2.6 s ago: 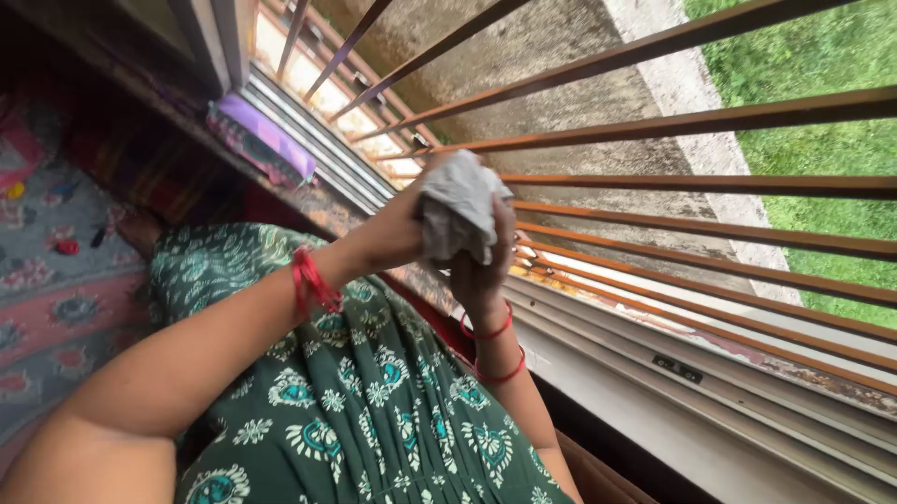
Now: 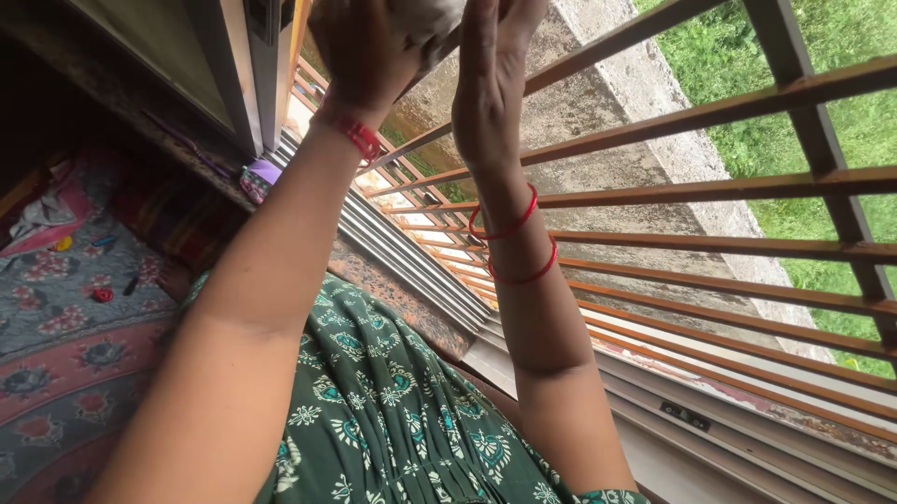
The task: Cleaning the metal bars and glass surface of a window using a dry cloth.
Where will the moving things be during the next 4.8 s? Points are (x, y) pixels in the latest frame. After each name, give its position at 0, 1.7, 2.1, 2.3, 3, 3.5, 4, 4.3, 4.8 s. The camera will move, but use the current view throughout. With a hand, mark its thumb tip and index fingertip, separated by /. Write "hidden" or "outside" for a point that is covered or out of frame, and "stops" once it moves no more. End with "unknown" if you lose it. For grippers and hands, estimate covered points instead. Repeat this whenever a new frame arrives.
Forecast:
light grey cleaning cloth: (428, 20) (482, 43) (403, 55) (366, 62) (440, 157) (386, 70) (359, 176) (393, 187) (498, 109)
left hand: (428, 30)/outside (339, 210)/(344, 198) (306, 208)/(310, 194) (298, 202)/(302, 189) (329, 195)/(330, 184) (310, 188)/(309, 175) (291, 154)/(332, 157) (341, 171)/(368, 157) (463, 110)/(458, 58)
right hand: (485, 10)/outside (359, 40)/(357, 9) (318, 47)/(310, 5) (318, 85)/(295, 48) (467, 13)/outside (348, 112)/(321, 67) (387, 202)/(373, 152) (428, 213)/(434, 168) (463, 181)/(493, 159)

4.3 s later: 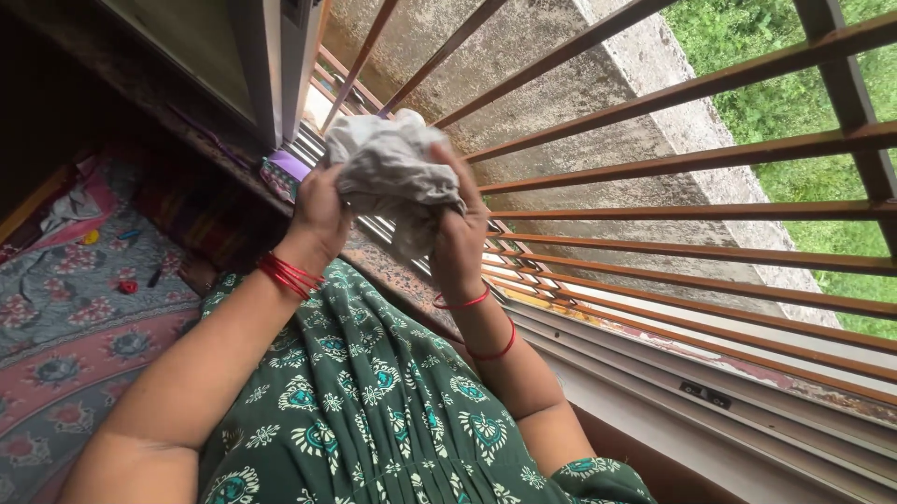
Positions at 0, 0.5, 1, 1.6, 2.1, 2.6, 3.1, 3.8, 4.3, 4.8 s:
light grey cleaning cloth: (392, 171) (487, 83) (565, 35) (403, 111) (467, 91) (547, 66) (453, 124) (656, 144) (677, 164) (561, 167)
left hand: (342, 156)/(368, 143) (451, 84)/(446, 33) (497, 28)/outside (426, 124)/(393, 92) (614, 142)/(612, 46) (556, 122)/(544, 24) (467, 156)/(444, 99) (635, 212)/(662, 142) (619, 177)/(658, 115) (568, 192)/(577, 136)
right hand: (426, 195)/(432, 149) (456, 158)/(482, 132) (442, 39)/(506, 9) (375, 156)/(422, 118) (477, 203)/(499, 180) (447, 169)/(480, 149) (404, 165)/(450, 134) (456, 230)/(511, 193) (511, 186)/(540, 165) (477, 193)/(494, 176)

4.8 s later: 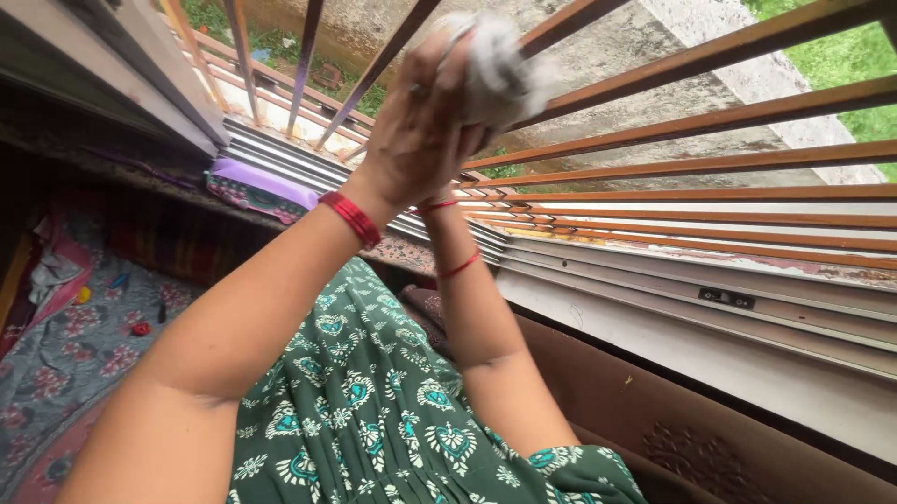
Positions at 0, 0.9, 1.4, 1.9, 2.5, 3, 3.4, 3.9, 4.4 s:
light grey cleaning cloth: (493, 70) (380, 209) (761, 96) (496, 119) (394, 132) (415, 192) (651, 152) (810, 33) (816, 75)
left hand: (491, 115)/(467, 40) (387, 218)/(368, 203) (475, 207)/(460, 133) (343, 211)/(332, 179) (326, 229)/(320, 206) (327, 227)/(323, 205) (327, 226)/(323, 203) (341, 222)/(339, 200) (393, 218)/(393, 200)
right hand: (418, 127)/(433, 98) (367, 245)/(393, 202) (569, 156)/(704, 181) (459, 116)/(529, 129) (384, 150)/(411, 137) (400, 212)/(421, 184) (555, 155)/(611, 135) (757, 32)/(869, 98) (761, 55)/(864, 131)

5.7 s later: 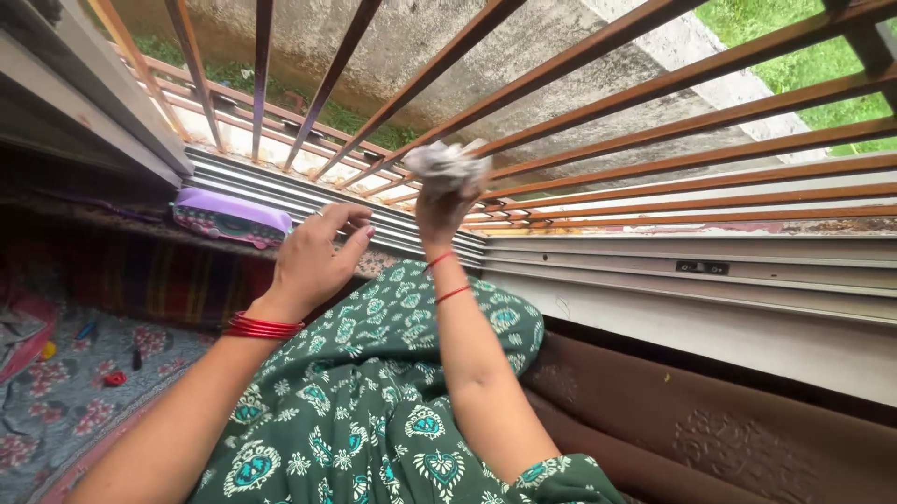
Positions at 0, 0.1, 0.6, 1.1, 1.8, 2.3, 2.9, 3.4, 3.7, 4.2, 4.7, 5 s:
light grey cleaning cloth: (447, 167) (417, 196) (712, 183) (708, 131) (463, 208) (686, 230) (614, 188) (496, 205) (686, 262) (701, 226) (548, 211) (518, 232)
left hand: (369, 233)/(365, 215) (371, 232)/(367, 216) (437, 186)/(437, 157) (576, 150)/(579, 91) (590, 139)/(572, 117) (576, 126)/(562, 103) (575, 129)/(564, 103) (585, 135)/(571, 108) (564, 132)/(559, 124) (545, 136)/(543, 135) (525, 243)/(550, 212) (552, 223)/(574, 175)
right hand: (430, 180)/(466, 166) (411, 213)/(444, 188) (623, 175)/(691, 181) (639, 131)/(698, 153) (418, 208)/(466, 200) (590, 218)/(640, 227) (568, 185)/(622, 206) (474, 204)/(512, 212) (604, 247)/(648, 264) (661, 199)/(716, 251) (535, 204)/(571, 215) (501, 231)/(533, 239)

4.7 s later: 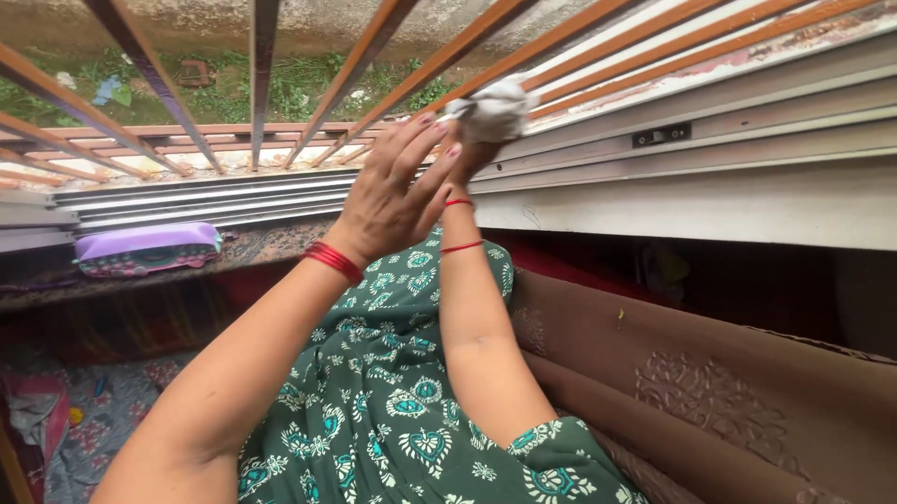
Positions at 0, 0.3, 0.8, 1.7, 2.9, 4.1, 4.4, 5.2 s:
light grey cleaning cloth: (493, 112) (474, 147) (481, 144) (492, 138) (471, 134) (446, 159) (432, 165) (418, 152)
left hand: (444, 181)/(446, 138) (471, 142)/(465, 71) (485, 92)/(499, 53) (458, 143)/(466, 79) (327, 240)/(325, 217) (335, 241)/(333, 221) (334, 241)/(334, 221) (318, 244)/(317, 224)
right hand: (474, 109)/(523, 107) (453, 153)/(495, 148) (722, 58)/(786, 83) (469, 149)/(505, 137) (444, 150)/(481, 137) (435, 150)/(461, 121) (423, 172)/(446, 143) (404, 157)/(421, 120)

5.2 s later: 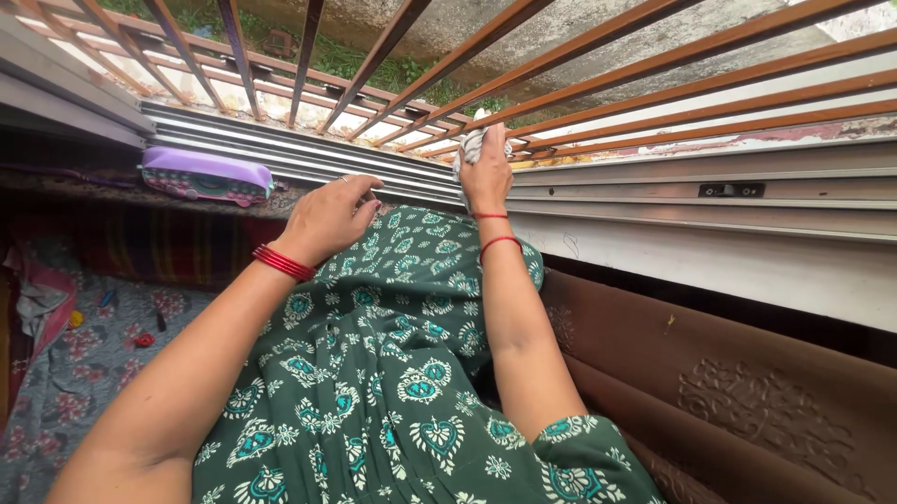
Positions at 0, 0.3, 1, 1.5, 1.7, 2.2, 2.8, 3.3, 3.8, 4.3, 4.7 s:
light grey cleaning cloth: (476, 147) (468, 172) (443, 130) (441, 122) (435, 130) (410, 117) (398, 113) (376, 133) (354, 90) (351, 139) (290, 116)
left hand: (375, 204)/(377, 185) (380, 203)/(381, 184) (354, 195)/(355, 177) (354, 195)/(353, 176) (355, 197)/(354, 178) (352, 196)/(354, 176) (338, 196)/(338, 178) (336, 198)/(336, 180) (309, 200)/(306, 181) (305, 202)/(303, 186) (281, 205)/(278, 187)
right hand: (461, 148)/(489, 117) (462, 194)/(468, 153) (429, 149)/(462, 107) (428, 140)/(454, 103) (433, 157)/(444, 116) (408, 145)/(426, 101) (395, 131)/(409, 76) (389, 163)/(391, 110) (358, 113)/(367, 62) (371, 160)/(352, 102) (311, 127)/(307, 82)

